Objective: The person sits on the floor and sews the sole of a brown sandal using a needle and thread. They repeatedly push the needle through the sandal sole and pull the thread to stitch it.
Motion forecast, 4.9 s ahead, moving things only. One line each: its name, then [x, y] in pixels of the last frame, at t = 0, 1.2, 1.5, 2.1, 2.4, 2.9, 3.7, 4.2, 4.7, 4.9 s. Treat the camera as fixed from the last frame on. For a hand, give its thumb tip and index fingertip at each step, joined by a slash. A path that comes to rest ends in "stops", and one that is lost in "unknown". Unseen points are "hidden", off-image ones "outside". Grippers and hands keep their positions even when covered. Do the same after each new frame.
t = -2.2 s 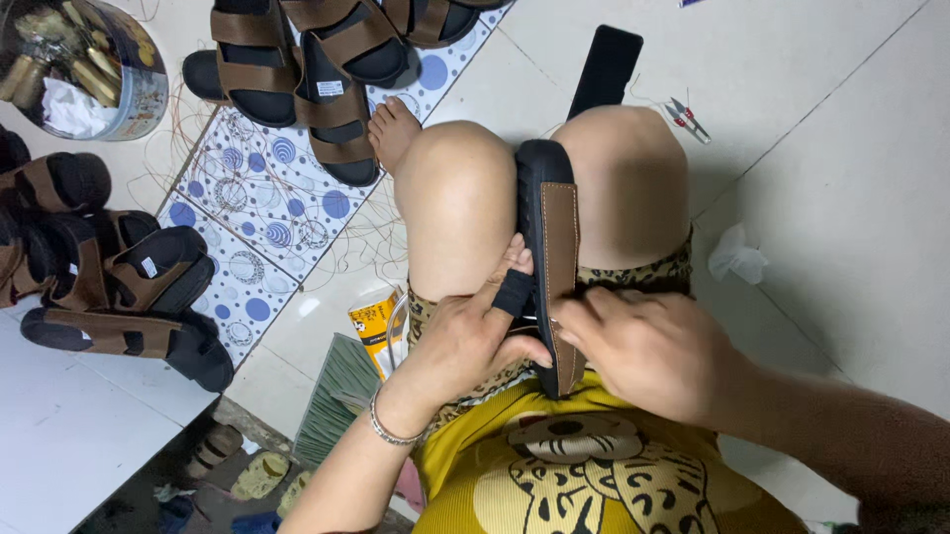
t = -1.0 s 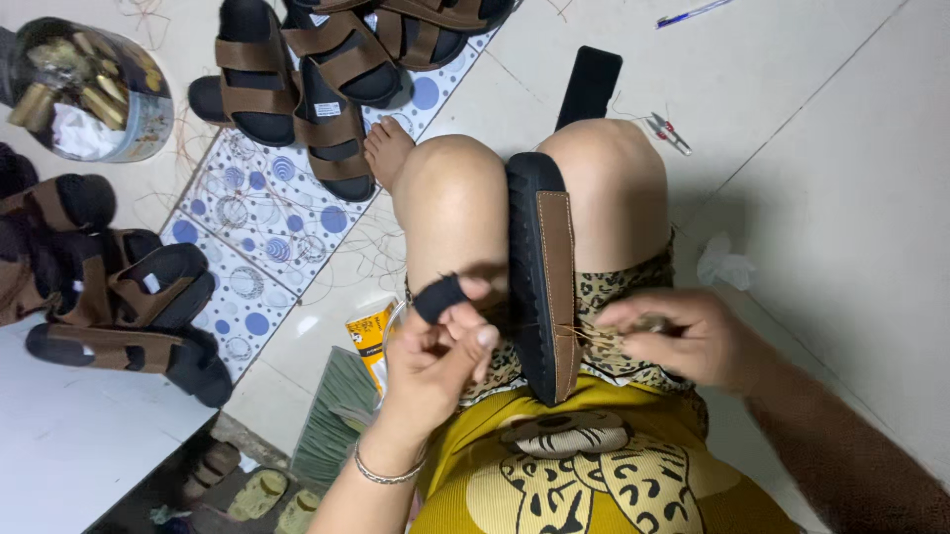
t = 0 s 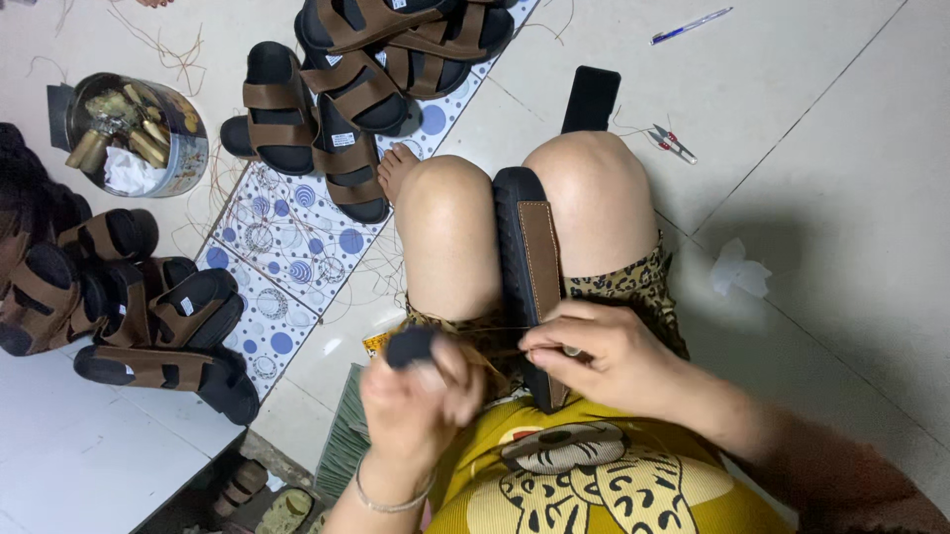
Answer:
stitching awl: [576, 352] [651, 283] [635, 294] [605, 313] [589, 311] [578, 314] [630, 305] [615, 338] [902, 165] [651, 326]
tan sewing thread: [508, 329] [453, 284] [456, 314] [514, 325] [514, 325] [518, 332] [575, 317] [502, 316] [551, 325] [555, 324]
left hand: [444, 366]/[457, 383] [388, 233]/[366, 271] [280, 259]/[257, 290] [537, 360]/[509, 266] [540, 350]/[508, 264] [457, 351]/[471, 353] [508, 340]/[485, 339] [570, 418]/[532, 426] [502, 378]/[460, 404] [485, 326]/[526, 317]
right hand: [529, 355]/[521, 343] [621, 294]/[605, 305] [657, 308]/[640, 297] [619, 337]/[562, 315] [604, 339]/[560, 309] [581, 326]/[560, 292] [605, 321]/[607, 337] [570, 343]/[542, 334] [867, 148]/[863, 139] [609, 324]/[592, 315]

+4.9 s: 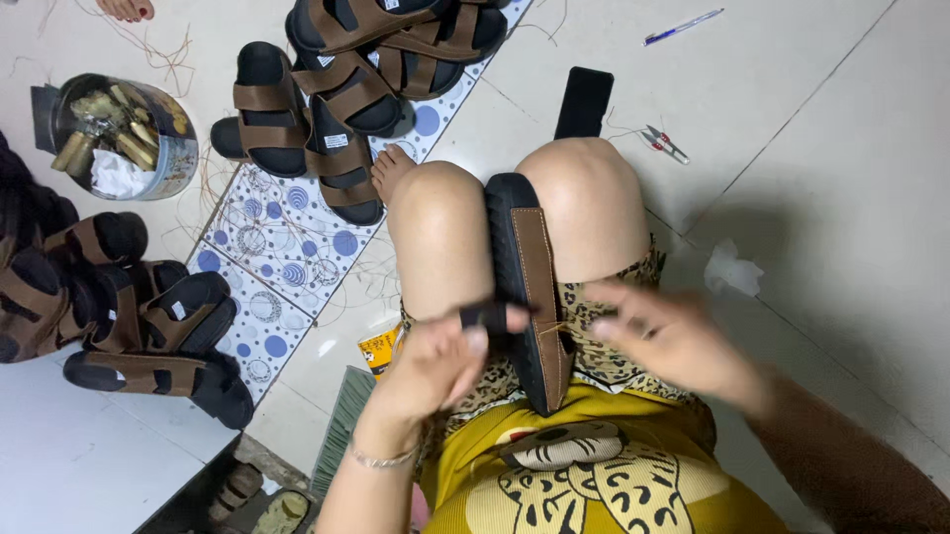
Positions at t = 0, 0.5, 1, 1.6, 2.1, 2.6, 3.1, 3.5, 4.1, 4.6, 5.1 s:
stitching awl: [641, 326] hidden hidden [593, 306] [559, 310] [648, 295] [593, 305] [590, 304] [566, 309] [594, 307] [611, 298]
tan sewing thread: [546, 326] [450, 298] [473, 304] [508, 319] [513, 321] [547, 303] [510, 319] [524, 326] [531, 319] [523, 323] [523, 325]
left hand: [478, 330]/[518, 320] [327, 216]/[356, 220] [426, 289]/[398, 258] [537, 347]/[506, 256] [493, 328]/[480, 327] [503, 314]/[508, 290] [511, 334]/[501, 295] [530, 350]/[516, 301] [529, 342]/[523, 271] [525, 343]/[510, 281] [527, 342]/[501, 287]
right hand: [600, 325]/[584, 316] [557, 296]/[558, 317] [617, 323]/[581, 289] [590, 324]/[553, 308] [557, 307]/[545, 288] [684, 318]/[626, 290] [600, 324]/[555, 299] [613, 325]/[556, 301] [573, 326]/[545, 286] [599, 329]/[564, 302] [571, 309]/[566, 310]

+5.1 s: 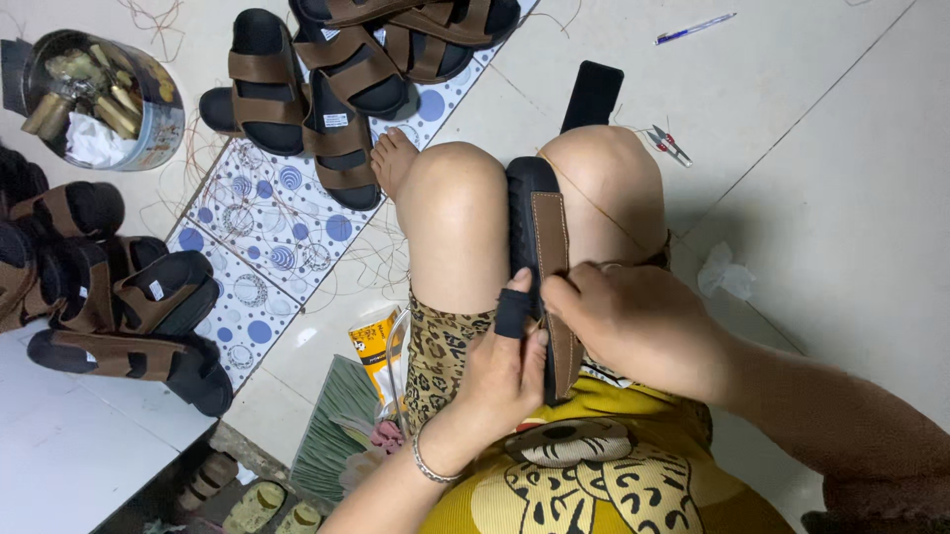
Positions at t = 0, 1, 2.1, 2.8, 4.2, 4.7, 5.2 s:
brown sandal with black sole: [540, 277] [549, 290] [538, 286] [541, 287] [543, 291] [541, 284] [556, 289]
stitching awl: [631, 295] [685, 274] hidden hidden [612, 310] [545, 302] [590, 308]
tan sewing thread: [537, 319] [551, 301] [564, 292] [515, 288] [514, 313] [514, 313] [533, 321]
left hand: [540, 337]/[518, 279] [495, 327]/[475, 280] [567, 368]/[519, 360] [413, 198]/[421, 165] [540, 350]/[517, 243] [535, 340]/[509, 242] [494, 323]/[504, 317]
right hand: [585, 305]/[581, 305] [654, 290]/[634, 301] [693, 221]/[676, 227] [602, 373]/[595, 364] [623, 335]/[567, 306] [547, 317]/[566, 307] [581, 320]/[566, 271]

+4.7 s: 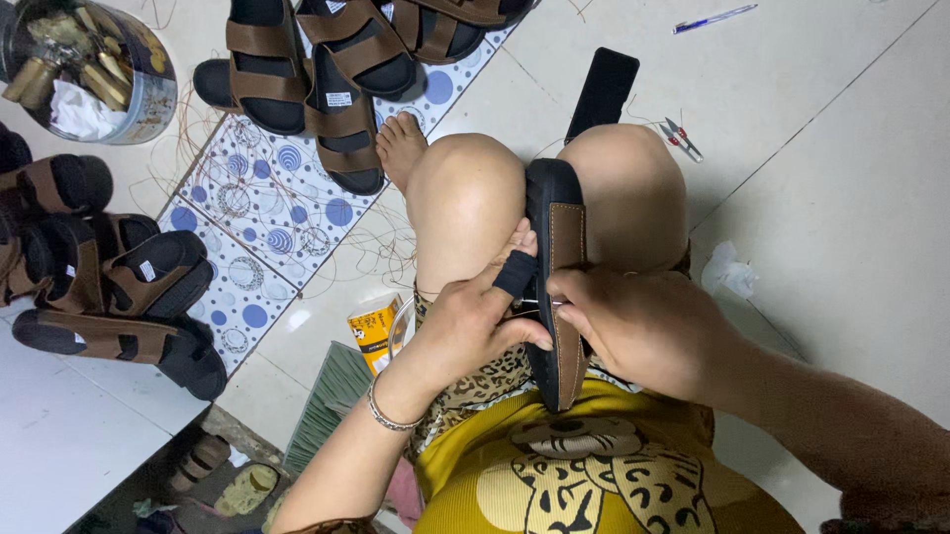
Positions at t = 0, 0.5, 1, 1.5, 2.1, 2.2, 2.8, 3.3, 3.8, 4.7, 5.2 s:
brown sandal with black sole: [558, 285] [574, 291] [568, 288] [568, 288] [568, 288] [568, 288] [568, 288] [568, 288] [565, 289] [565, 291] [586, 286]
stitching awl: [561, 303] [609, 312] [715, 300] [663, 327] hidden hidden hidden hidden [642, 303] [598, 294] [631, 302]
tan sewing thread: [525, 311] [553, 324] [567, 307] [584, 313] [542, 304] [571, 308] [533, 286] [483, 264] [540, 303] [540, 303] [582, 303]
left hand: [550, 342]/[529, 241] [513, 325]/[525, 320] [509, 300]/[500, 282] [594, 388]/[586, 409] [468, 284]/[478, 260] [508, 293]/[518, 279] [440, 202]/[433, 161] [360, 165]/[386, 186] [565, 346]/[537, 233] [561, 342]/[532, 264] [571, 327]/[556, 330]
right hand: [563, 319]/[583, 309] [599, 323]/[587, 273] [682, 315]/[644, 283] [616, 323]/[623, 333] [599, 269]/[580, 273] [809, 170]/[797, 194] [607, 360]/[608, 354] [674, 258]/[655, 261] [631, 322]/[598, 295] [584, 313]/[582, 266] [622, 314]/[614, 278]

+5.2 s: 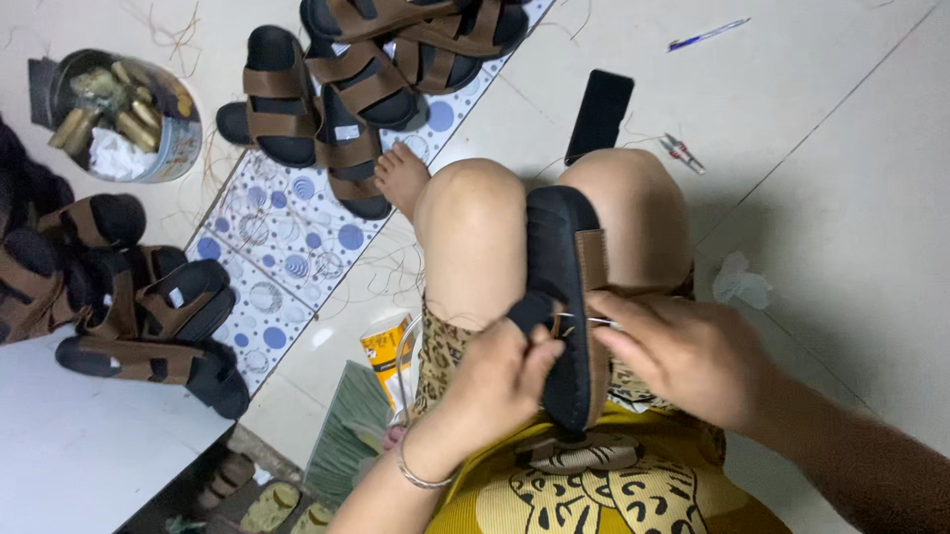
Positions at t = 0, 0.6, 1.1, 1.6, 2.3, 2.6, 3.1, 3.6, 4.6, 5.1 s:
brown sandal with black sole: [568, 307] [552, 310] [552, 310] [552, 310] [552, 310] [552, 310] [552, 310] [546, 312] [543, 309] [561, 308]
stitching awl: [609, 322] [663, 307] [635, 306] [632, 312] [896, 210] [834, 235] [730, 276] [624, 317] [569, 304] [594, 312]
tan sewing thread: [564, 323] [574, 316] [566, 322] [563, 330] [568, 324] [547, 324] [467, 278] [519, 318] [519, 318] [552, 319]
left hand: [555, 347]/[540, 351] [581, 390]/[564, 409] [580, 413]/[534, 427] [534, 509]/[527, 478] [518, 396]/[530, 409] [466, 266]/[477, 245] [359, 173]/[385, 181] [539, 361]/[510, 249] [544, 353]/[519, 266] [541, 330]/[523, 337]
right hand: [602, 334]/[591, 299] [629, 326]/[616, 325] [602, 325]/[606, 336] [598, 330]/[597, 340] [861, 198]/[845, 197] [604, 373]/[594, 356] [629, 300]/[623, 336] [612, 346]/[577, 311] [563, 320]/[559, 287] [603, 331]/[582, 279]

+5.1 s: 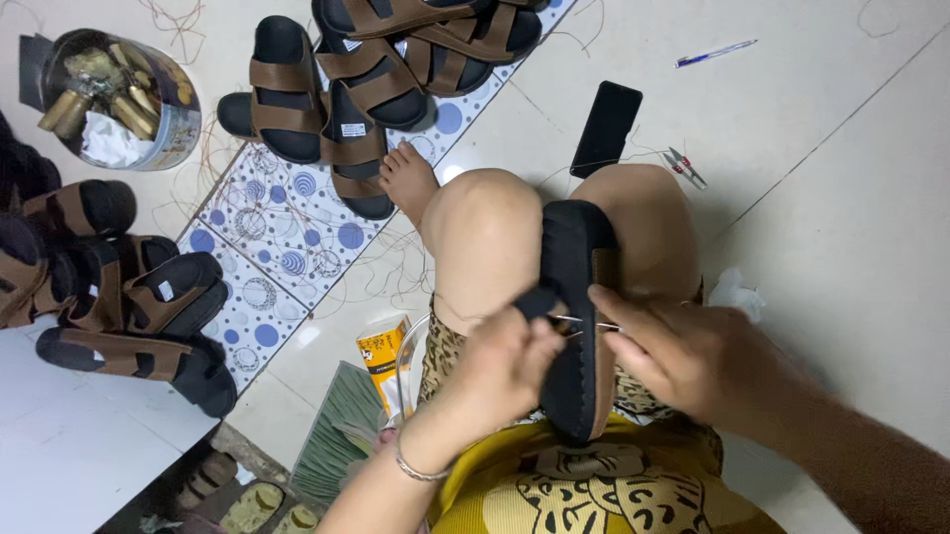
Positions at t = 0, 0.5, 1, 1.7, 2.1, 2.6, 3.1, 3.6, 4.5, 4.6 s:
stitching awl: [612, 325] [679, 330] [675, 324] [908, 197] [843, 229] [752, 274] [647, 326] [631, 320] [622, 318] [737, 311]
tan sewing thread: [567, 329] [542, 317] [551, 320] [575, 325] [553, 308] [527, 266] [539, 322] [539, 322] [572, 318] [582, 313]
left hand: [556, 341]/[537, 346] [574, 380]/[548, 409] [625, 409]/[582, 411] [525, 379]/[508, 426] [474, 215]/[496, 185] [406, 112]/[441, 131] [556, 362]/[518, 246] [560, 352]/[536, 250] [565, 336]/[546, 337] [542, 318]/[528, 327]
right hand: [618, 344]/[603, 293] [644, 345]/[643, 351] [654, 339]/[645, 359] [875, 181]/[875, 181] [621, 378]/[627, 381] [633, 301]/[624, 338] [630, 346]/[598, 311] [653, 337]/[592, 311] [648, 341]/[606, 278] [733, 318]/[680, 278]

